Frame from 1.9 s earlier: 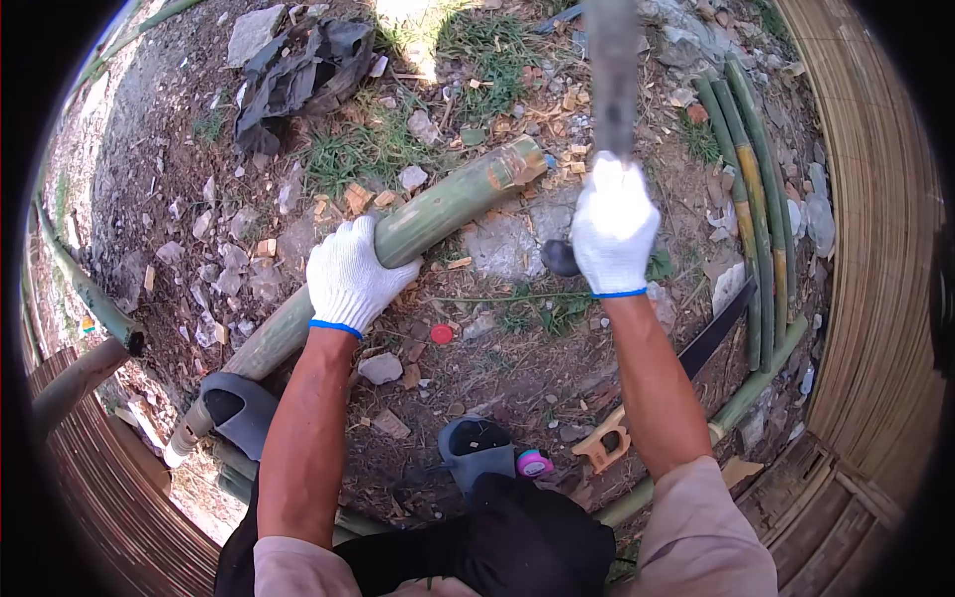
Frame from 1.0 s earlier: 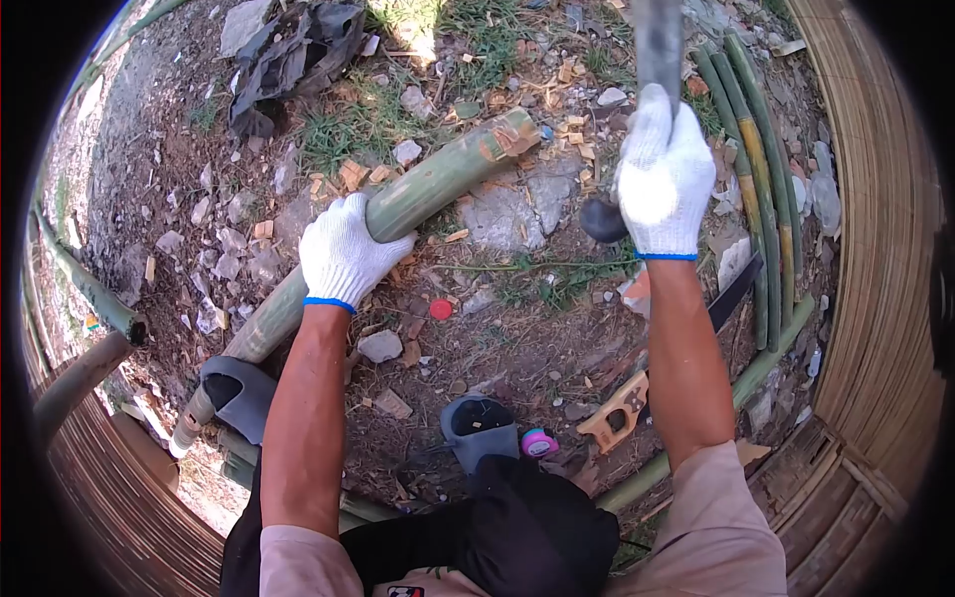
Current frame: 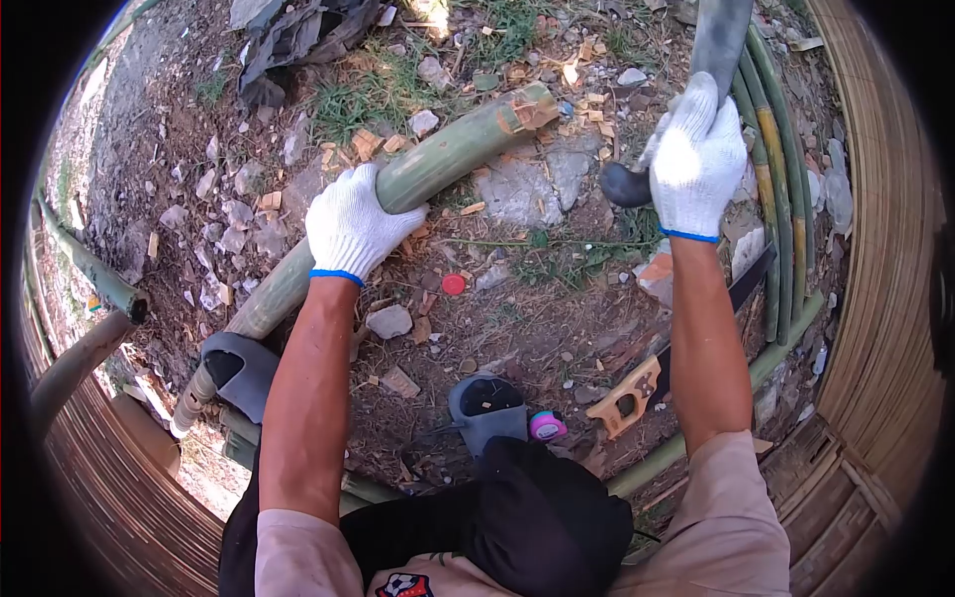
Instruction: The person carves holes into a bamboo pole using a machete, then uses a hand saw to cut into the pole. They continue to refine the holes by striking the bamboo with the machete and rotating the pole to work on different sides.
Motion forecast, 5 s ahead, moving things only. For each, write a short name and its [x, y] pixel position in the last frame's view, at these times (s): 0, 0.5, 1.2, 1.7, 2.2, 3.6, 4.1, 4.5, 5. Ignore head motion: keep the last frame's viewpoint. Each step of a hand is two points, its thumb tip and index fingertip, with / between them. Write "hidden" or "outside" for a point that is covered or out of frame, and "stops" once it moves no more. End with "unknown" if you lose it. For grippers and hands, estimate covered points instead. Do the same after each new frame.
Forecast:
thick green bamboo pole with holes: [295, 272] [294, 274] [291, 276] [292, 274] [289, 277] stops
machete with black handle: [715, 63] [552, 102] [671, 73] [531, 110] [689, 80] [528, 118] [493, 138] [457, 130] [430, 136]
left hand: [421, 213]/[381, 171] [419, 211]/[380, 169] [422, 214]/[380, 175] [419, 214]/[377, 177] [421, 217]/[378, 182] [411, 218]/[365, 187] [411, 222]/[368, 185] [405, 223]/[371, 183] [406, 227]/[371, 193]
right hand: [626, 96]/[629, 111] [577, 138]/[593, 150] [658, 94]/[644, 118] [541, 140]/[559, 153] [617, 110]/[611, 131] [538, 153]/[553, 171] [520, 209]/[539, 171] [486, 222]/[513, 230] [489, 180]/[508, 199]

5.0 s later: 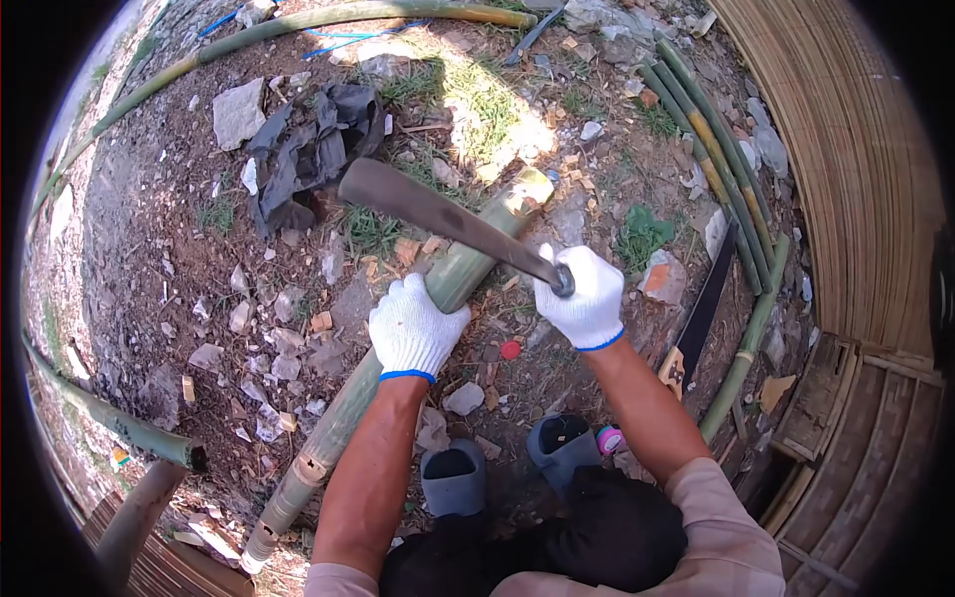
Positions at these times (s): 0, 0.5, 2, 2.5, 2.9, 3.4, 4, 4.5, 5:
machete with black handle: [477, 234] [496, 199] [516, 211] [615, 122] [617, 148] [645, 131] [530, 189] [524, 201] [501, 225]
right hand: [537, 259]/[556, 269] [544, 270]/[559, 271] [562, 269]/[571, 268] [637, 184]/[634, 196] [626, 198]/[634, 202] [652, 170]/[652, 184] [560, 225]/[574, 226] [555, 250]/[574, 256] [543, 287]/[549, 248]

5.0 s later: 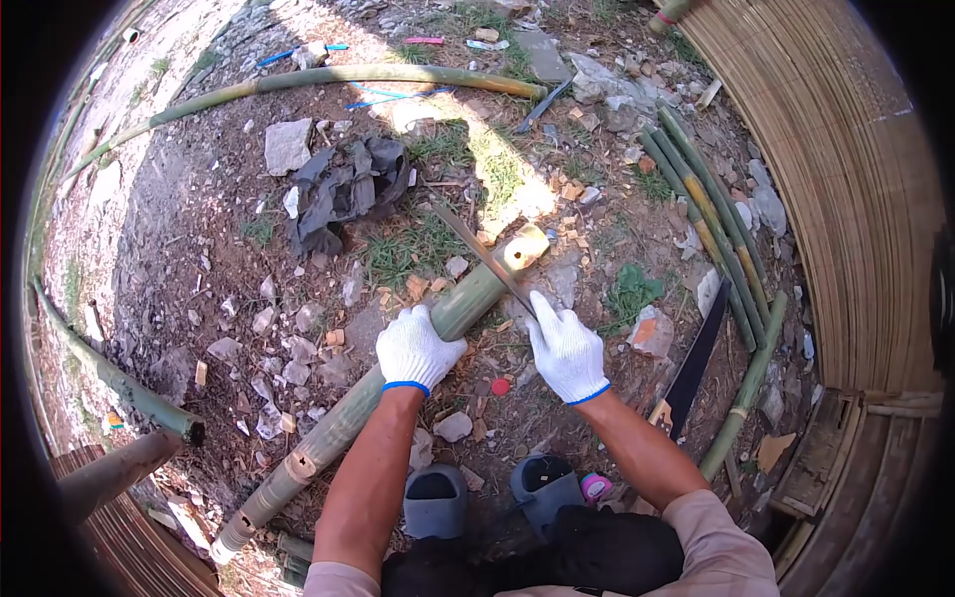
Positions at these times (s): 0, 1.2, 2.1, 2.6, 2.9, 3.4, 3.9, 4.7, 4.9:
machete with black handle: [497, 270] [493, 252] [484, 244] [498, 241] [517, 254] [502, 253] [518, 265] [489, 262] [517, 257]
right hand: [530, 327]/[536, 292] [535, 300]/[549, 299] [527, 309]/[543, 304] [531, 312]/[549, 316] [546, 335]/[559, 335] [541, 308]/[557, 305] [544, 321]/[558, 327] [536, 312]/[550, 302] [543, 302]/[560, 297]

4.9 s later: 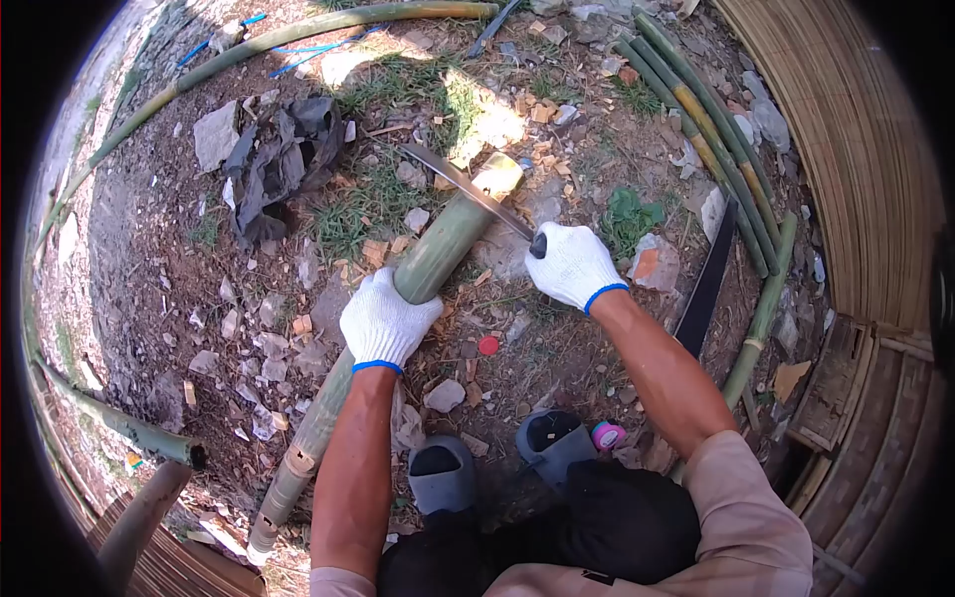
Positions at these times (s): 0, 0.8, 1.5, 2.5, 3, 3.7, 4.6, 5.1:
thick green bamboo pole with holes: [334, 393] [336, 393] [336, 401] [303, 469] [299, 439] hidden [334, 319] [318, 307]
machete with black handle: [482, 199] [501, 181] [575, 148] [614, 262] [651, 358] stops
left hand: [434, 304]/[395, 279] [438, 300]/[396, 281] [435, 306]/[395, 282] [393, 354]/[335, 305] [347, 434]/[312, 402] unknown
right hand: [523, 245]/[542, 236] [528, 216]/[555, 233] [572, 167]/[584, 197] [619, 297]/[630, 302] [664, 349]/[688, 337] [401, 547]/[630, 489] [527, 203]/[536, 174] [502, 266]/[506, 233]

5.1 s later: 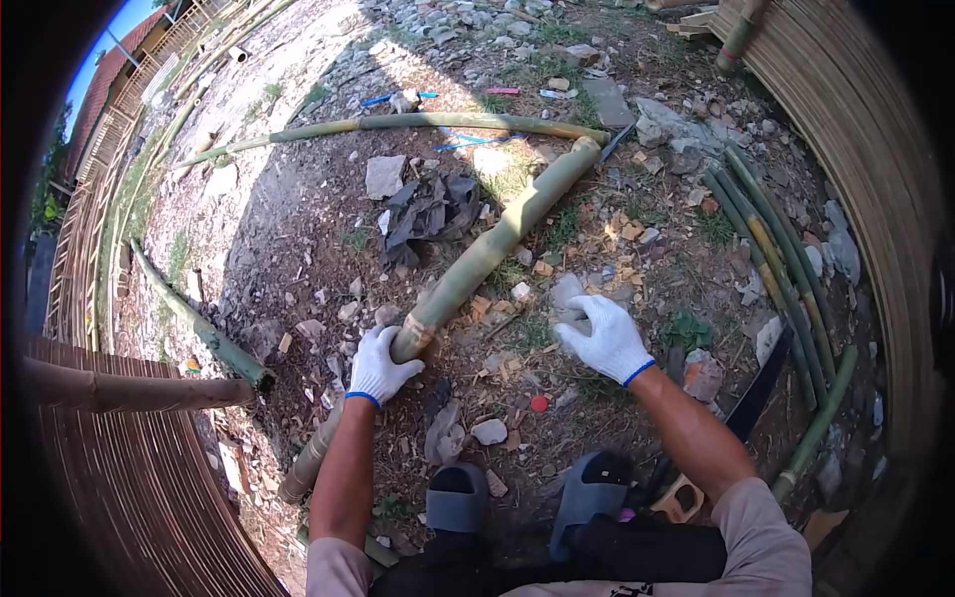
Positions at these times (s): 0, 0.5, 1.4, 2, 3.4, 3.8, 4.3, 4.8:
thick green bamboo pole with holes: [422, 325] [434, 368] [427, 401] [431, 387] [514, 325] [519, 322] [534, 310] [538, 320]
machete with black handle: [667, 440] [667, 440] [667, 440] [667, 440] [667, 440] [667, 440] [672, 403] [672, 358]
left hand: [416, 367]/[397, 325] [418, 404]/[410, 374] [353, 452]/[324, 426] [401, 429]/[378, 396] [449, 405]/[425, 377] [465, 400]/[436, 355] [490, 371]/[465, 337] [490, 383]/[466, 354]
right hand: [563, 333]/[572, 311] [559, 334]/[573, 313] [504, 442]/[503, 416] [521, 349]/[496, 318] [564, 298]/[549, 279] [621, 367]/[652, 345] [662, 442]/[682, 431] [679, 408]/[666, 417]

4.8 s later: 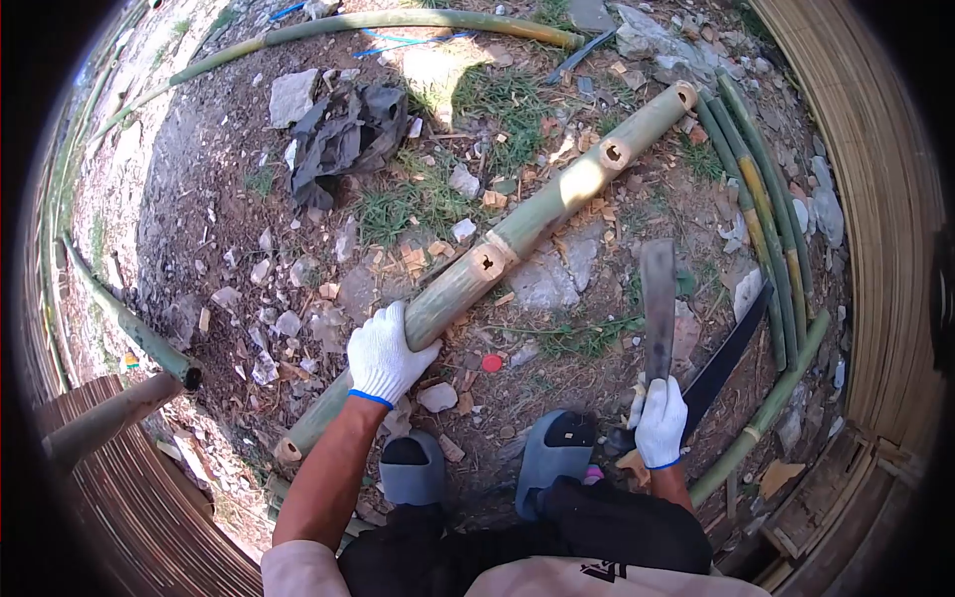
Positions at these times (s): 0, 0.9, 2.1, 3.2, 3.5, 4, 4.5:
machete with black handle: [658, 331] [481, 203] [482, 231] [489, 257] [484, 257] [474, 294] [464, 285]
right hand: [656, 379]/[640, 385] [535, 259]/[552, 279] [525, 279]/[544, 294] [521, 292]/[542, 299] [519, 291]/[543, 295] [514, 339]/[535, 322] [508, 319]/[524, 321]

